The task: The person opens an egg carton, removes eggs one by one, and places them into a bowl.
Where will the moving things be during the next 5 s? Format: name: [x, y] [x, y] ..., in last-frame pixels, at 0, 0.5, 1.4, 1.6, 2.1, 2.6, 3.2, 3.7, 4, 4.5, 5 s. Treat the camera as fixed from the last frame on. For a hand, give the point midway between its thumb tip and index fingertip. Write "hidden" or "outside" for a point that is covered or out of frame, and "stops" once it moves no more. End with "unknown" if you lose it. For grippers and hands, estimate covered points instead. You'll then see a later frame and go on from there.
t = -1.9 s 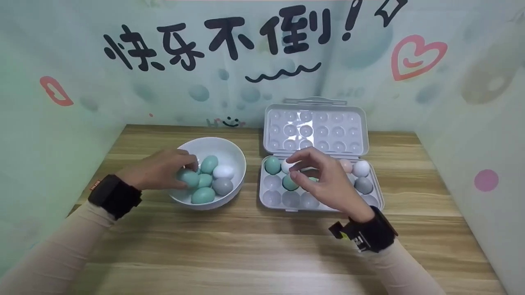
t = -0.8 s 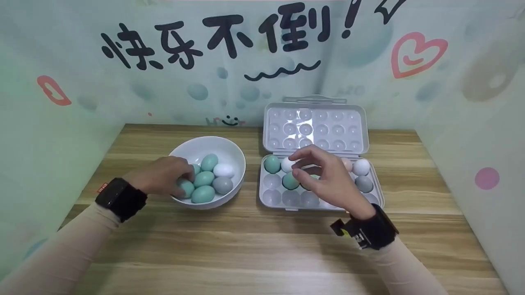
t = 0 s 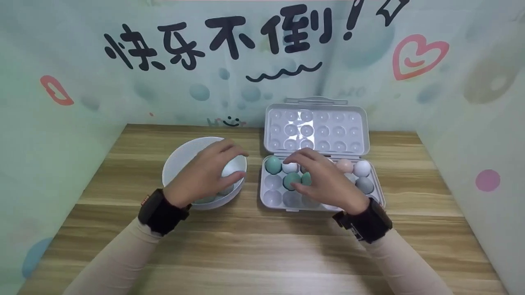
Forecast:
teal egg: [291, 181] [291, 181] [288, 180] [290, 176] [285, 174] [280, 179] [243, 155] [209, 151] [200, 156] stops
left hand: [245, 160] [277, 171] [279, 172] [279, 170] [282, 168] [284, 174] [247, 151] [212, 146] [203, 150] stops
right hand: [286, 169] [286, 176] [285, 180] [283, 174] [282, 166] [279, 170] [287, 163] [289, 163] [291, 164] [291, 165] [297, 158]

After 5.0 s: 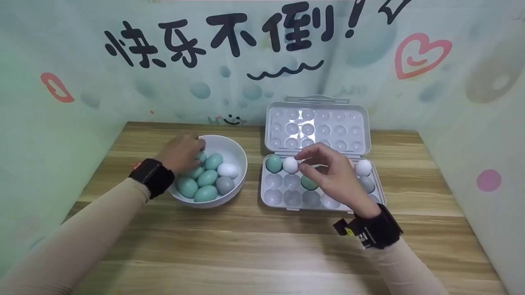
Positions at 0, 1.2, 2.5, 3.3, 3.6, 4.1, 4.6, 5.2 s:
teal egg: [309, 182] [307, 180] [291, 170] [269, 167] [237, 147] [214, 146] [210, 149] [212, 150]
left hand: [201, 150] [281, 169] [285, 168] [273, 161] [242, 142] [218, 141] stops
right hand: [297, 157] [303, 178] [288, 165] [285, 164] [298, 158] [305, 158] stops

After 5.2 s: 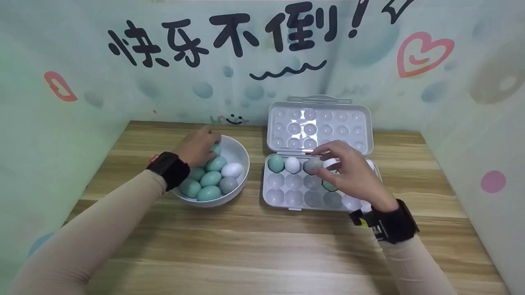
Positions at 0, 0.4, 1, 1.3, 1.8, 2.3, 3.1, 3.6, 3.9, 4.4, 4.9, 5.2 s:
teal egg: [330, 184] [330, 184] [331, 181] [331, 182] [330, 181] [327, 175] [301, 174] [286, 164] [259, 145] [235, 144] [231, 154] [231, 154]
left hand: [217, 143] [225, 142] [286, 163] [300, 178] [303, 182] [303, 174] [302, 170] [287, 158] [261, 141] [236, 140] [231, 147] [232, 148]
right hand: [310, 159] [321, 164] [323, 176] [324, 179] [326, 182] [321, 172] [298, 167] [308, 157] [321, 151] stops

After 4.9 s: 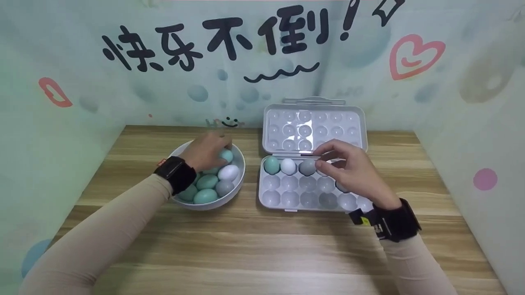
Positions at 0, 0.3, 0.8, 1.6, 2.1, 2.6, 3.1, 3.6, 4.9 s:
grey egg: [342, 185] [342, 185] [342, 185] [342, 183] [341, 183] [340, 181] [323, 168] [297, 173] [190, 157]
left hand: [226, 150] [226, 150] [234, 146] [299, 176] [301, 177] [299, 177] [300, 171] [300, 169] [195, 154]
right hand: [313, 155] [314, 155] [326, 154] [337, 171] [338, 177] [338, 178] [320, 166] [297, 168] [347, 159]

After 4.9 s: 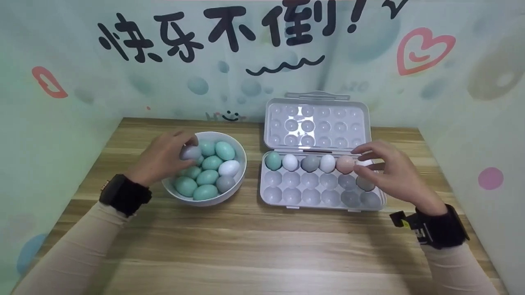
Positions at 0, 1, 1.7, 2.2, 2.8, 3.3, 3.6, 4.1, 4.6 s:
grey egg: [190, 152] [182, 161] [178, 163] stops
grey egg: [365, 183] [365, 183] [364, 181] [363, 182] [353, 169] [306, 167] [294, 171] [279, 165] [209, 160]
left hand: [195, 149] [186, 156] [263, 176] [280, 182] [287, 175] [297, 165] [296, 165] [280, 160] [214, 156]
right hand: [352, 157] [360, 166] [359, 182] [360, 183] [350, 166] [305, 162] [293, 164] [300, 163] [307, 159]

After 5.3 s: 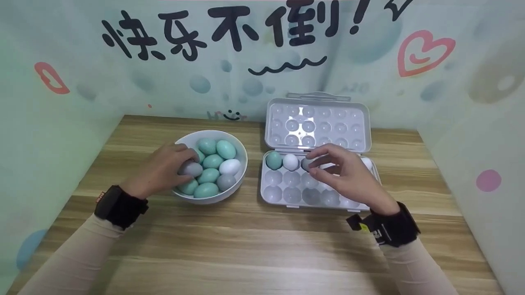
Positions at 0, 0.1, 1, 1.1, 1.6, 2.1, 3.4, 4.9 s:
teal egg: [274, 161] [274, 161] [274, 161] [274, 161] [274, 161] [271, 160] [281, 152] [230, 142]
left hand: [194, 166] [195, 166] [198, 166] [199, 165] [235, 160] [260, 158] [266, 153] [233, 137]
right hand: [308, 161] [308, 160] [312, 159] [314, 158] [288, 154] [265, 153] [280, 148] [297, 151]

